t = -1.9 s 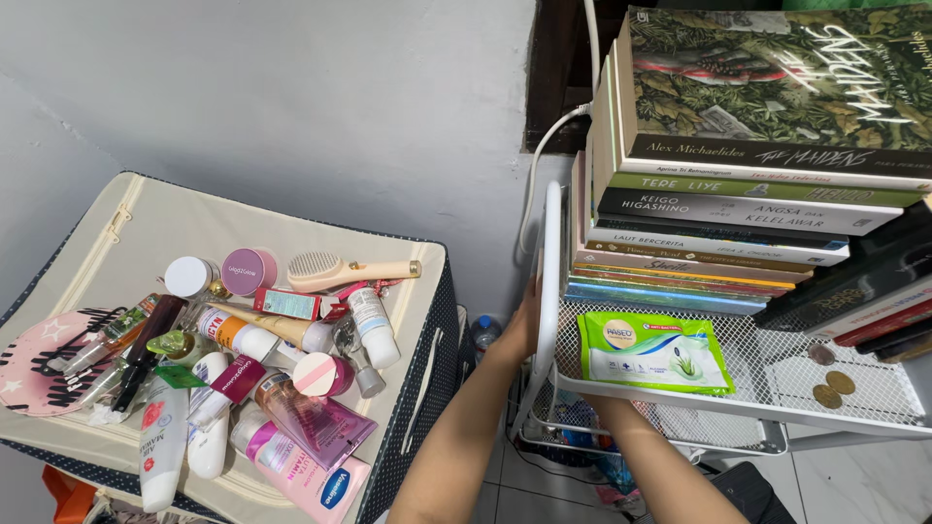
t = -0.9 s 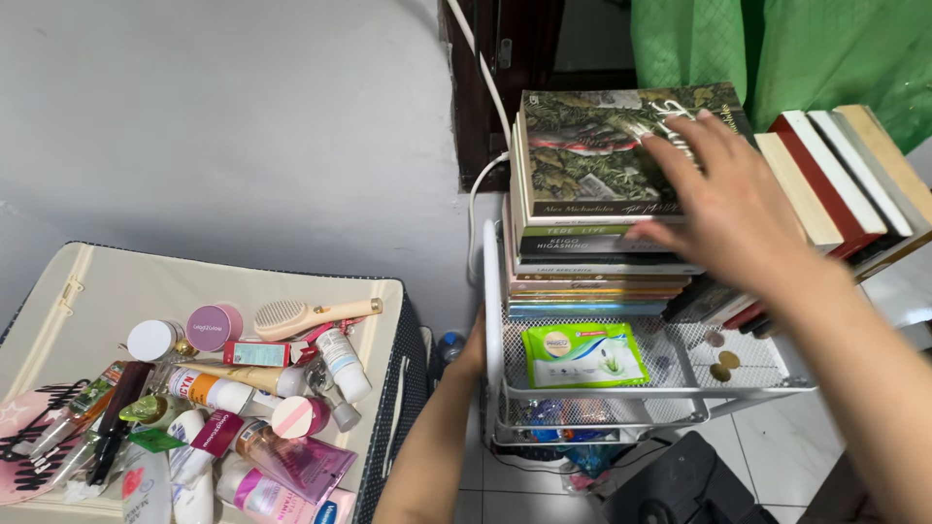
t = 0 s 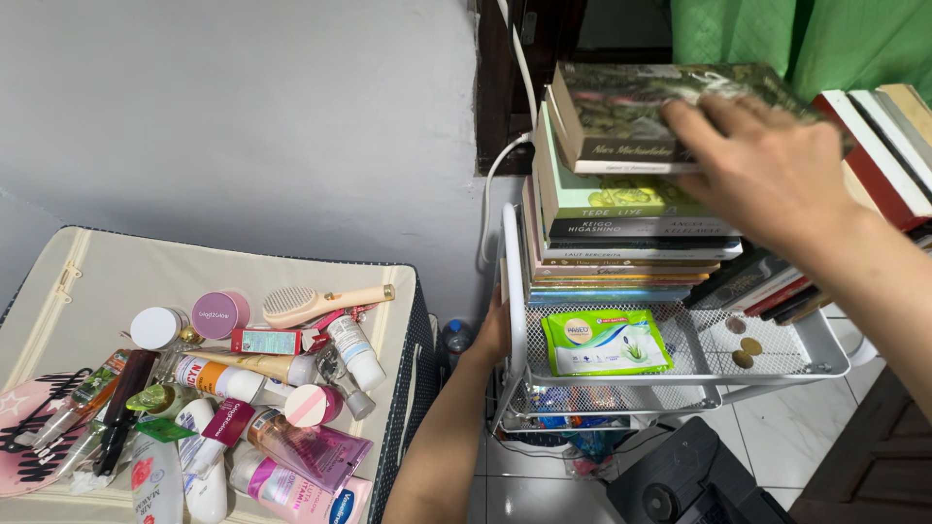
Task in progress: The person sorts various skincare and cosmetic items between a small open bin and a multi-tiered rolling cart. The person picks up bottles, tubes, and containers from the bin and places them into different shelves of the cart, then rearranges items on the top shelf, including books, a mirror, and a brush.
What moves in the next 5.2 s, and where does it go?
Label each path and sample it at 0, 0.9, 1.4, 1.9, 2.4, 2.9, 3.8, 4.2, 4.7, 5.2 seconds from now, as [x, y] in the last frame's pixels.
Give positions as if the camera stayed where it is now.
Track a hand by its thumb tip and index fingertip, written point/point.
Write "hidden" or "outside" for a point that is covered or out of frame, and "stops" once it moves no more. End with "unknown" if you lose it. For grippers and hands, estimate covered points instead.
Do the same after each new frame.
The Maidens book with thin white book: [684, 119] [669, 510] [636, 413] [635, 410] [711, 403] hidden hidden hidden hidden [568, 349]
left hand: [521, 310]/[517, 281] [515, 302]/[501, 284] [519, 309]/[494, 281] [505, 295]/[498, 269] [502, 315]/[494, 303] [497, 308]/[506, 300] [500, 315]/[495, 305] [497, 314]/[495, 304] [505, 321]/[515, 319] [507, 318]/[517, 326]
right hand: [683, 184]/[679, 110] outside/[718, 483] [640, 443]/[647, 400] [638, 402]/[658, 400] [671, 396]/[688, 386] [599, 362]/[606, 341] [556, 360]/[553, 335] [584, 354]/[585, 337] [616, 332]/[594, 332] [622, 335]/[599, 334]

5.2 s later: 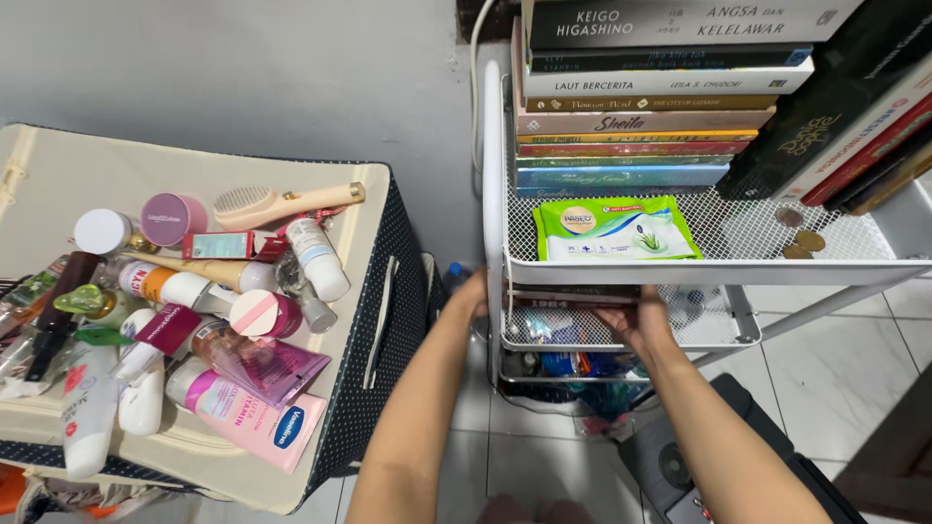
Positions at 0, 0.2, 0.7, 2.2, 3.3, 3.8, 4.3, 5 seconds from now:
The Maidens book with thin white book: [575, 290] [577, 288] hidden hidden [570, 269] [570, 268] [567, 268] hidden
dark red 1984 book: [572, 304] [575, 300] [570, 287] hidden [560, 286] [560, 286] [557, 284] hidden
left hand: [506, 256]/[519, 266] [509, 262]/[519, 274] [518, 258]/[527, 271] [503, 287]/[492, 274] [521, 286]/[513, 261] [524, 286]/[519, 256] [523, 284]/[514, 255] [448, 313]/[452, 313]
right hand: [639, 268]/[612, 272] [643, 261]/[613, 266] [623, 251]/[601, 252] [612, 268]/[610, 266] [601, 284]/[612, 255] [605, 285]/[610, 253] [597, 278]/[606, 261] [588, 309]/[595, 304]

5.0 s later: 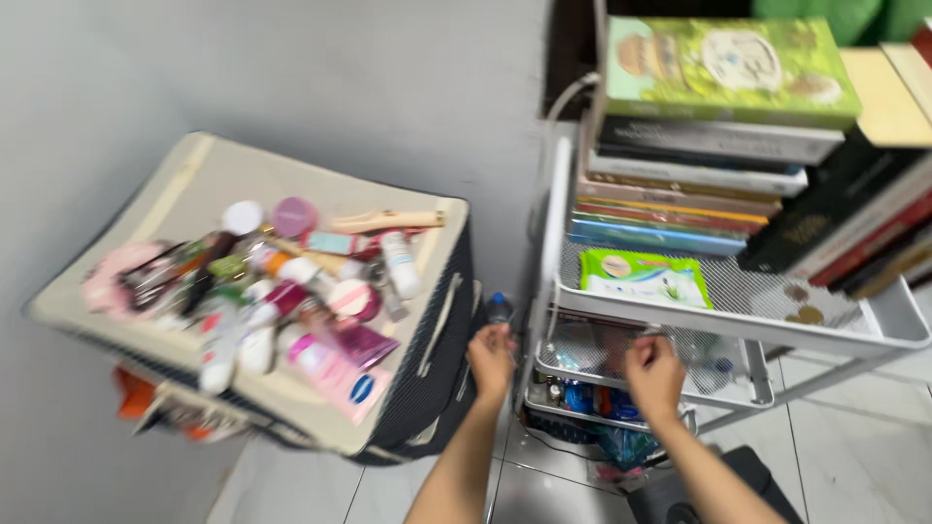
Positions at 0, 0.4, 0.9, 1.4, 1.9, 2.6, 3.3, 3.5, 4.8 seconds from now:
pink Vaseline tube: [335, 373] [335, 373] [352, 365] [359, 362] [362, 364] [591, 448] [693, 348] [686, 353] hidden
translucent purple tube: [354, 339] [354, 339] [350, 328] [342, 311] [419, 310] [820, 469] [735, 395] [714, 388] hidden
left hand: [505, 325]/[508, 327] [417, 333]/[420, 350] [335, 363]/[300, 354] [337, 368]/[306, 338] [344, 384]/[358, 333] [613, 475]/[614, 463] [692, 376]/[682, 368] [693, 368]/[683, 361] [691, 340]/[687, 335]
right hand: [635, 347]/[642, 345] [481, 333]/[484, 325] [375, 367]/[369, 324] [378, 321]/[381, 312] [464, 314]/[462, 306] [852, 473]/[835, 459] [762, 383]/[768, 379] [742, 376]/[753, 375] [692, 338]/[694, 340]

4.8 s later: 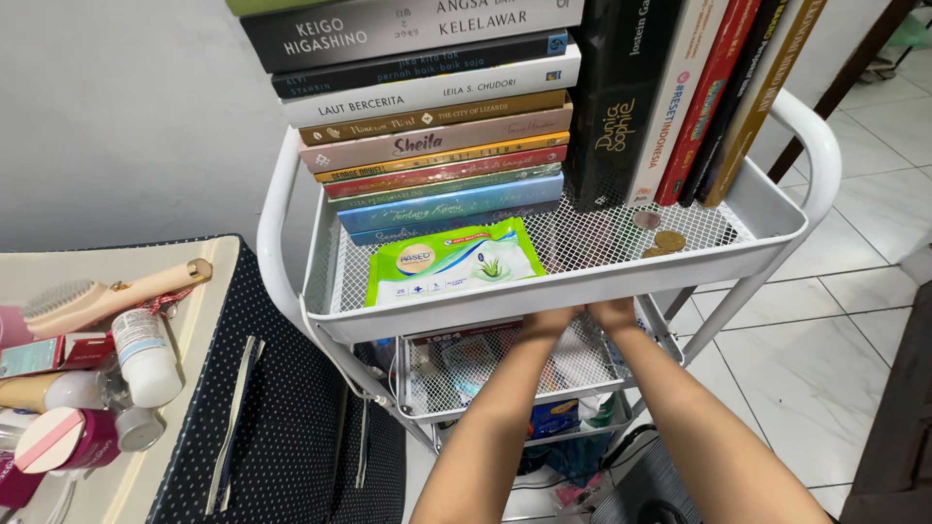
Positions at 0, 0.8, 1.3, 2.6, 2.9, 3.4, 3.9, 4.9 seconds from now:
Marina bottle with red flower label: outside outside outside outside outside outside outside [637, 442]
beige cosmetic tube: [36, 392] [36, 392] [36, 392] [17, 379] outside outside outside [701, 418]
left hand: [570, 288]/[567, 283] [563, 298]/[571, 305] outside outside outside outside outside [653, 449]/[634, 393]
right hand: [584, 285]/[589, 287] [582, 289]/[587, 288] [471, 438]/[474, 430] [6, 393]/[25, 368] outside outside outside [729, 457]/[743, 449]

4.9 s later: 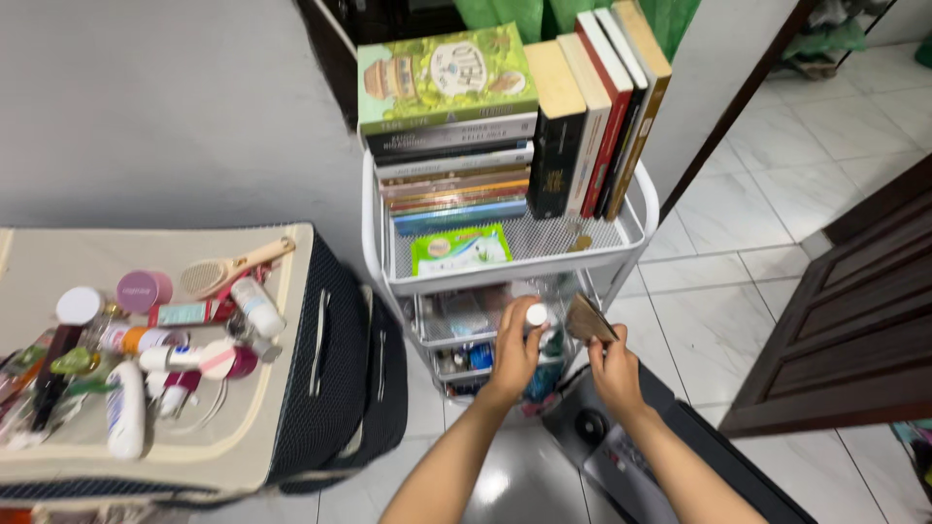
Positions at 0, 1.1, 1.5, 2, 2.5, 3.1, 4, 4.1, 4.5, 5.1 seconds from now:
Marina bottle with red flower label: [540, 323] [532, 251] hidden hidden hidden hidden hidden hidden hidden hidden
beige cosmetic tube: [587, 322] [558, 275] hidden hidden hidden hidden hidden hidden hidden hidden
white shampoo bottle with blue label: [125, 410] [125, 410] [125, 410] [125, 410] [125, 410] [125, 410] [81, 427] [44, 439] [160, 442] [520, 371]
small white bottle with pale blue label: [258, 307] [258, 307] [258, 307] [258, 307] [258, 307] [258, 307] [272, 302] [264, 306] [347, 339] [595, 348]
left hand: [545, 323]/[537, 298] [536, 263]/[528, 257] [536, 260]/[526, 254] [533, 278]/[523, 276] [431, 386]/[424, 376] [177, 455]/[126, 454] [72, 460]/[50, 447] [33, 469]/[3, 461] [107, 436]/[98, 420] [514, 359]/[497, 336]
right hand: [594, 337]/[602, 334] [557, 264]/[563, 261] [557, 262]/[560, 260] [551, 276]/[565, 262] [488, 333]/[492, 315] [288, 352]/[294, 330] [283, 311]/[298, 290] [276, 314]/[293, 290] [353, 336]/[371, 307] [584, 351]/[599, 333]

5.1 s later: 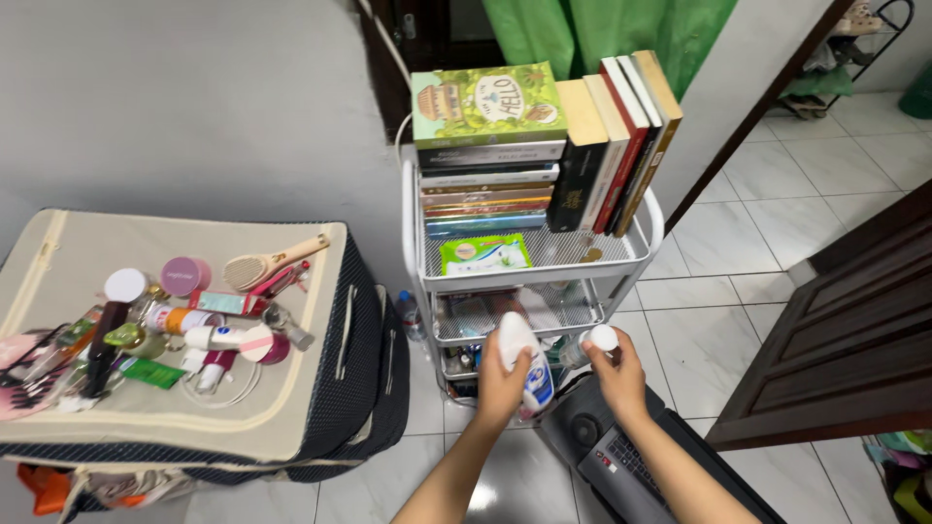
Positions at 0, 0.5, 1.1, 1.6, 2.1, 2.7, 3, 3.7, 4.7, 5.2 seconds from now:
white shampoo bottle with blue label: [526, 361] [557, 299] [554, 290] [554, 273] [554, 272] hidden hidden hidden hidden hidden
small white bottle with pale blue label: [594, 344] [592, 297] [576, 298] [569, 297] [570, 298] hidden hidden hidden hidden hidden
dark brown pump bottle: [105, 345] [105, 345] [105, 345] [105, 345] [105, 345] [105, 345] [105, 345] [121, 339] [88, 403] outside
small orange bottle with green label: [70, 335] [70, 335] [70, 335] [70, 335] [70, 335] [70, 335] [70, 335] [70, 335] [99, 318] [72, 337]
left hand: [522, 349]/[506, 329] [566, 313]/[560, 293] [561, 293]/[555, 285] [557, 290]/[551, 287] [552, 304]/[535, 284] [401, 467]/[378, 444] [278, 519]/[251, 507] [115, 388]/[78, 378] [26, 432]/[14, 423] outside
right hand: [584, 346]/[598, 332] [584, 302]/[602, 289] [572, 289]/[588, 283] [566, 286]/[580, 285] [571, 302]/[594, 281] [488, 351]/[491, 337] [367, 371]/[365, 356] [163, 342]/[154, 319] [77, 362]/[57, 351] [78, 379]/[47, 384]

